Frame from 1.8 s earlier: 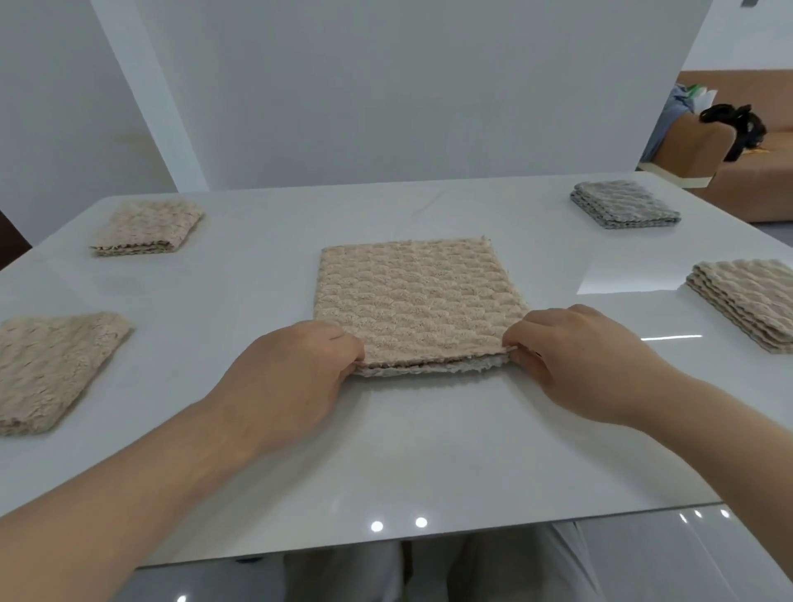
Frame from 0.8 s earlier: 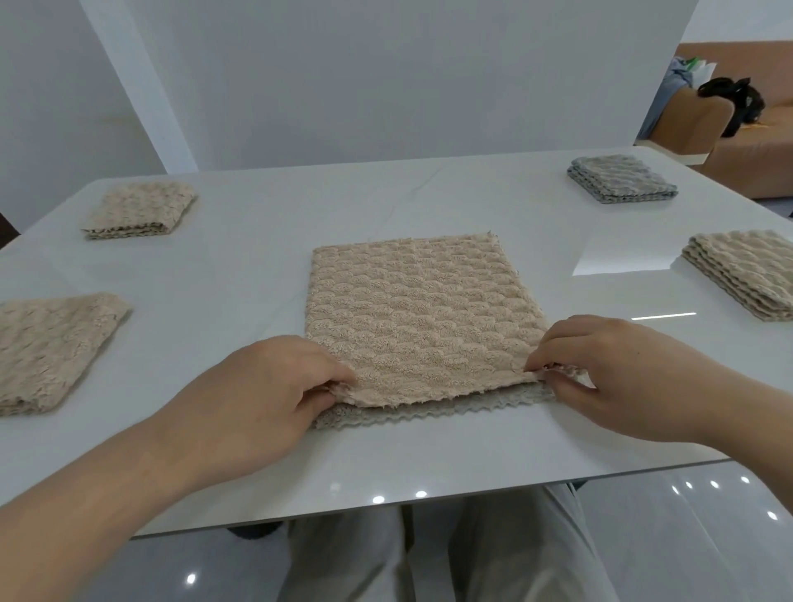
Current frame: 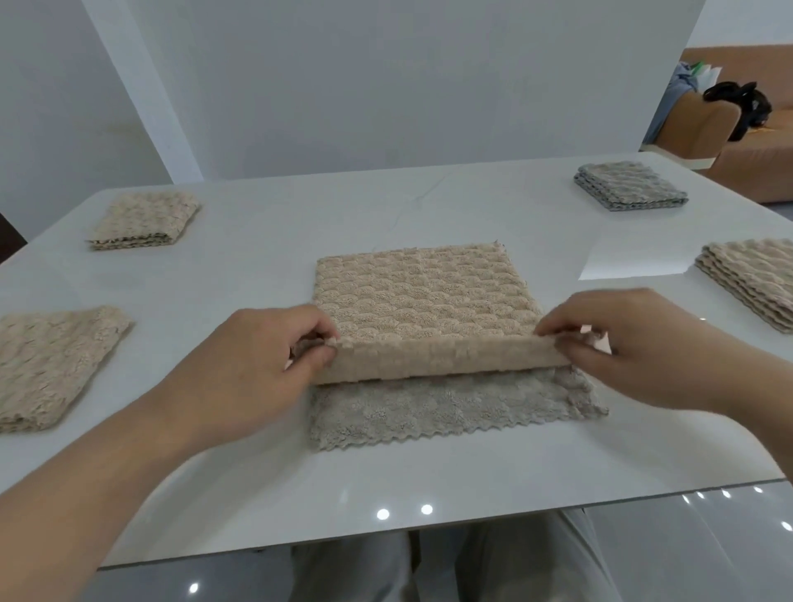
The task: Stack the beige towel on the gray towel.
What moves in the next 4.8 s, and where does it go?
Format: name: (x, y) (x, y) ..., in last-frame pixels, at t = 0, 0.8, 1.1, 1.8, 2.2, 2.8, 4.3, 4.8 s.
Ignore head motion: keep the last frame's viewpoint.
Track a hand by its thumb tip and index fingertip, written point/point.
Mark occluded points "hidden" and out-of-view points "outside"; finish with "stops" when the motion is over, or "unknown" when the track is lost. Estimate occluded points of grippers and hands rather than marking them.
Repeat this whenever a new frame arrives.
beige textured towel: (424, 310) (423, 288) (424, 287) (421, 272) (427, 263) (420, 273) (423, 237) (428, 238)
left hand: (330, 350)/(334, 348) (344, 255)/(341, 256) (342, 255)/(341, 255) (333, 229)/(336, 228) (329, 217)/(334, 216) (321, 223)/(332, 214) (413, 144)/(431, 138) (384, 152)/(408, 149)
right hand: (562, 342)/(537, 344) (489, 245)/(489, 247) (489, 247)/(487, 248) (501, 228)/(501, 226) (515, 206)/(521, 213) (527, 230)/(527, 230) (457, 208)/(443, 180) (479, 226)/(485, 235)

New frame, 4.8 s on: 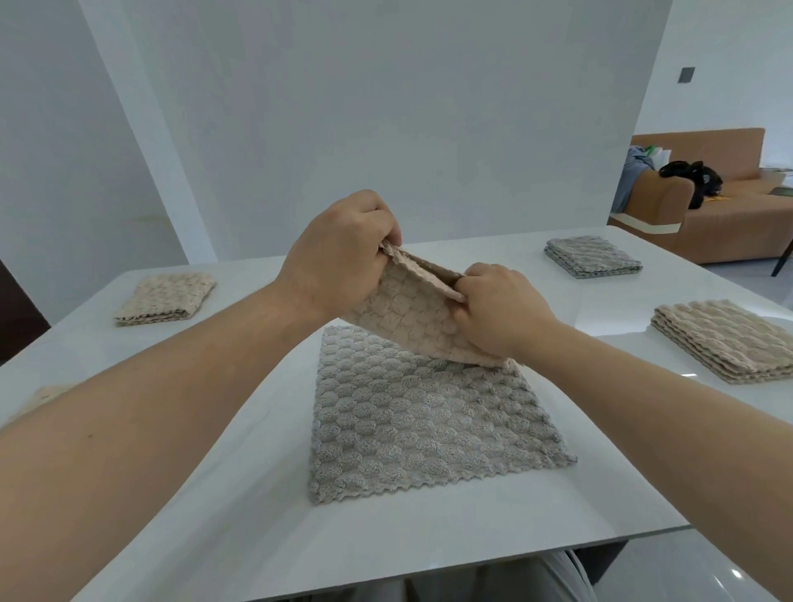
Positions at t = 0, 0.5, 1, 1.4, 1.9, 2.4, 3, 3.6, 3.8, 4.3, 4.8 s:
beige textured towel: (413, 310) (416, 304) (413, 303) (418, 284) (420, 347) (413, 357) (411, 361) (418, 364) (418, 366) (407, 367) (399, 364)
left hand: (373, 247)/(392, 245) (350, 255)/(366, 251) (335, 257)/(349, 249) (337, 288)/(350, 266) (350, 370)/(347, 356) (347, 396)/(336, 387) (334, 395)/(332, 397) (361, 366)/(355, 370) (407, 335)/(402, 312) (399, 354)/(383, 332) (374, 362)/(346, 321)
right hand: (454, 300)/(461, 306) (487, 297)/(493, 296) (496, 300)/(508, 309) (515, 288)/(509, 283) (516, 366)/(512, 358) (521, 378)/(513, 370) (517, 378)/(522, 380) (491, 368)/(489, 371) (428, 328)/(424, 300) (420, 348)/(430, 322) (419, 348)/(429, 321)

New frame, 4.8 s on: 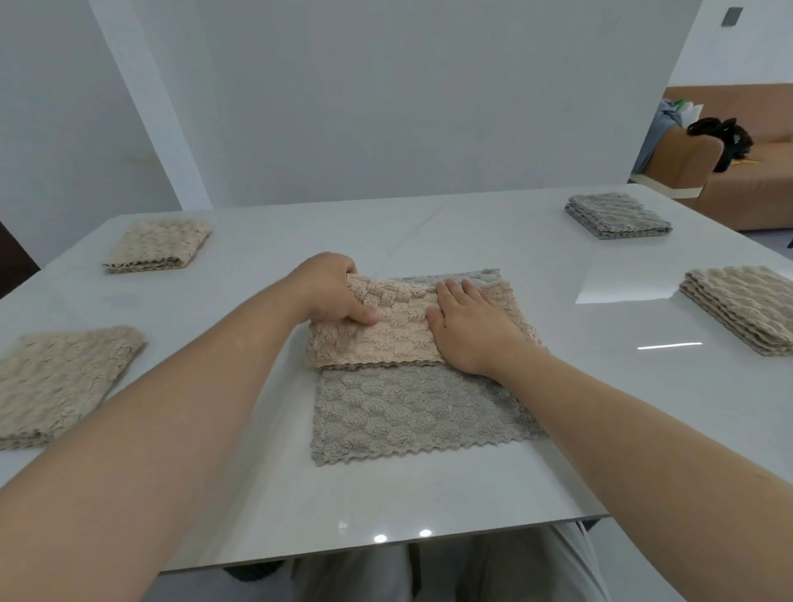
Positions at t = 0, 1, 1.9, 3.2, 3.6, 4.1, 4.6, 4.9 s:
beige textured towel: (409, 323) (406, 324) (407, 324) (434, 318) (442, 317) (480, 302) (447, 320) (414, 324)
left hand: (383, 320)/(352, 276) (359, 312)/(363, 313) (370, 280)/(364, 244) (470, 324)/(422, 280) (481, 344)/(426, 278) (547, 347)/(471, 278) (428, 313)/(408, 276) (358, 310)/(361, 307)
right hand: (431, 306)/(442, 278) (431, 306)/(442, 279) (431, 307)/(442, 279) (478, 302)/(507, 302) (493, 273)/(505, 298) (505, 212)/(517, 243) (465, 244)/(475, 266) (396, 295)/(413, 300)

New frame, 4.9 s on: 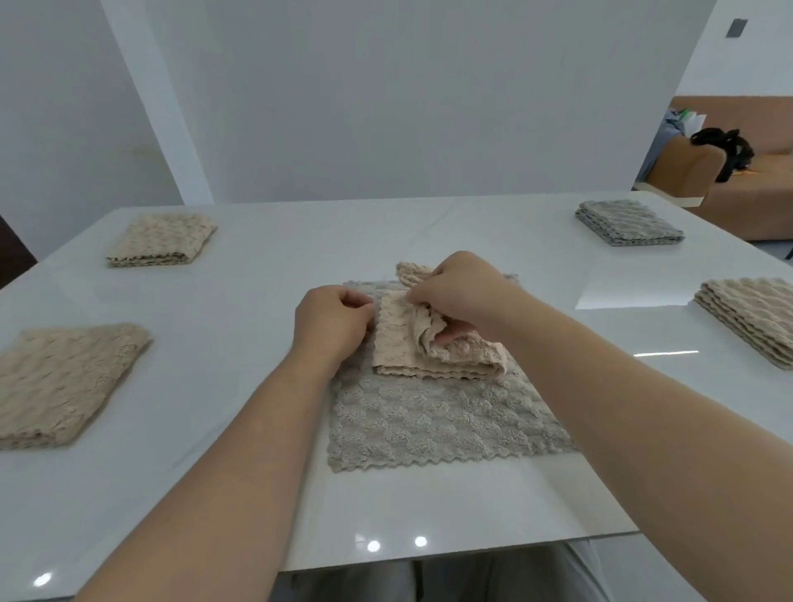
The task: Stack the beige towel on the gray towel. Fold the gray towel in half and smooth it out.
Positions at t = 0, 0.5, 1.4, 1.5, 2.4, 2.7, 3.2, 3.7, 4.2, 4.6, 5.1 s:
beige textured towel: (431, 329) (421, 338) (434, 329) (434, 330) (438, 290) (439, 270) (418, 223) (405, 226) stops
gray textured towel: (440, 395) (440, 395) (440, 395) (440, 395) (440, 395) (440, 395) (440, 395) (440, 395) (440, 395) (440, 395) (446, 368)
left hand: (371, 312)/(375, 310) (394, 285)/(383, 312) (414, 313)/(413, 285) (416, 314)/(414, 286) (418, 277)/(398, 290) (409, 275)/(383, 251) (387, 235)/(395, 219) (377, 230)/(387, 215) (390, 254)/(397, 238) (373, 281)/(380, 266) (364, 288)/(361, 282)
right hand: (413, 299)/(429, 304) (406, 294)/(408, 307) (450, 307)/(465, 282) (451, 315)/(465, 292) (473, 269)/(489, 286) (467, 251)/(484, 269) (450, 222)/(440, 206) (436, 227)/(435, 226) (450, 235)/(451, 226) (527, 270)/(515, 263) (517, 282)/(508, 276)

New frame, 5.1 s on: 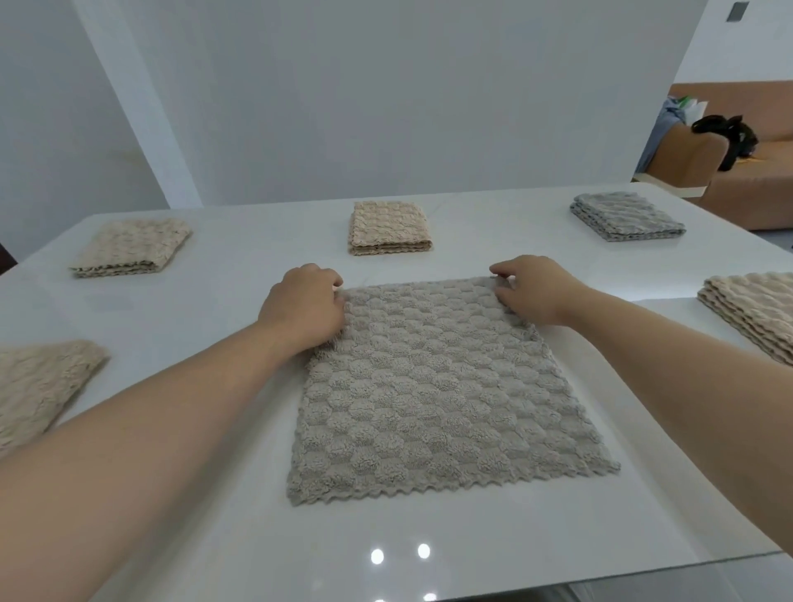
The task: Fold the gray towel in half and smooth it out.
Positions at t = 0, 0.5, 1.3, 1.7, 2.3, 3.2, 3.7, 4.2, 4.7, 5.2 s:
left hand: (340, 294)/(339, 287) (331, 290)/(330, 277) (317, 347)/(316, 338) (303, 421)/(303, 416) (293, 466)/(300, 455) (328, 463)/(300, 462) (427, 371)/(419, 328) (388, 372)/(368, 329) (365, 370)/(326, 329) (494, 411)/(429, 332)
right hand: (505, 284)/(496, 277) (488, 277)/(487, 274) (540, 323)/(536, 317) (565, 407)/(570, 401) (578, 442)/(583, 441) (575, 441)/(576, 447) (439, 365)/(438, 323) (471, 365)/(482, 326) (518, 355)/(535, 325) (516, 349)/(562, 354)

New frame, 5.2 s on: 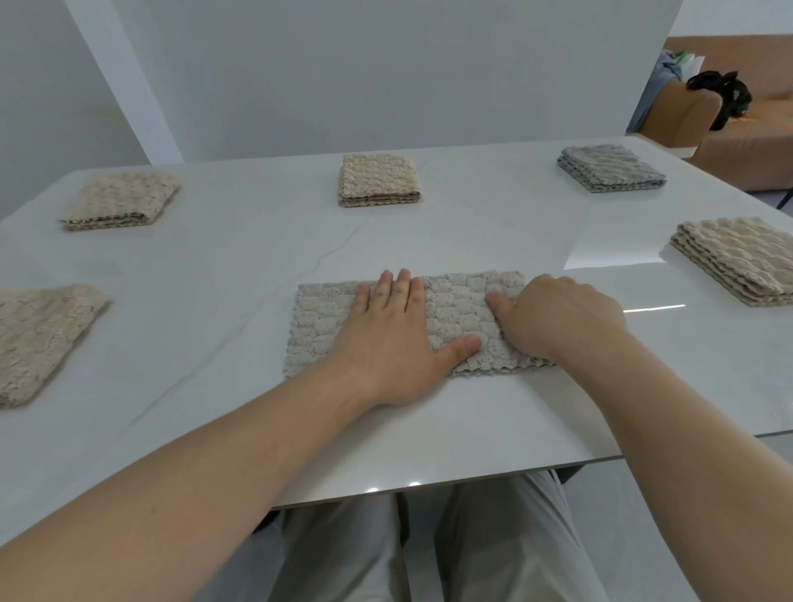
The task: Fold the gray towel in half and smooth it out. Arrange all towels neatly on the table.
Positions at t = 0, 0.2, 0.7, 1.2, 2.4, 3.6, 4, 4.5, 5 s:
gray textured towel: (428, 321) (429, 320) (453, 316) (405, 333) (367, 332) (394, 332) (403, 312) (405, 241) (405, 241)
left hand: (476, 336)/(418, 272) (482, 342)/(417, 273) (538, 377)/(457, 277) (369, 292)/(355, 260) (334, 294)/(319, 284) (388, 326)/(376, 279) (392, 317)/(384, 275) (402, 270)/(391, 263) (608, 158)/(599, 168)
right hand: (498, 286)/(540, 292) (495, 280)/(523, 301) (463, 213)/(483, 206) (427, 235)/(429, 211) (383, 287)/(374, 254) (419, 328)/(416, 291) (422, 312)/(417, 278) (437, 284)/(422, 272) (684, 148)/(664, 154)

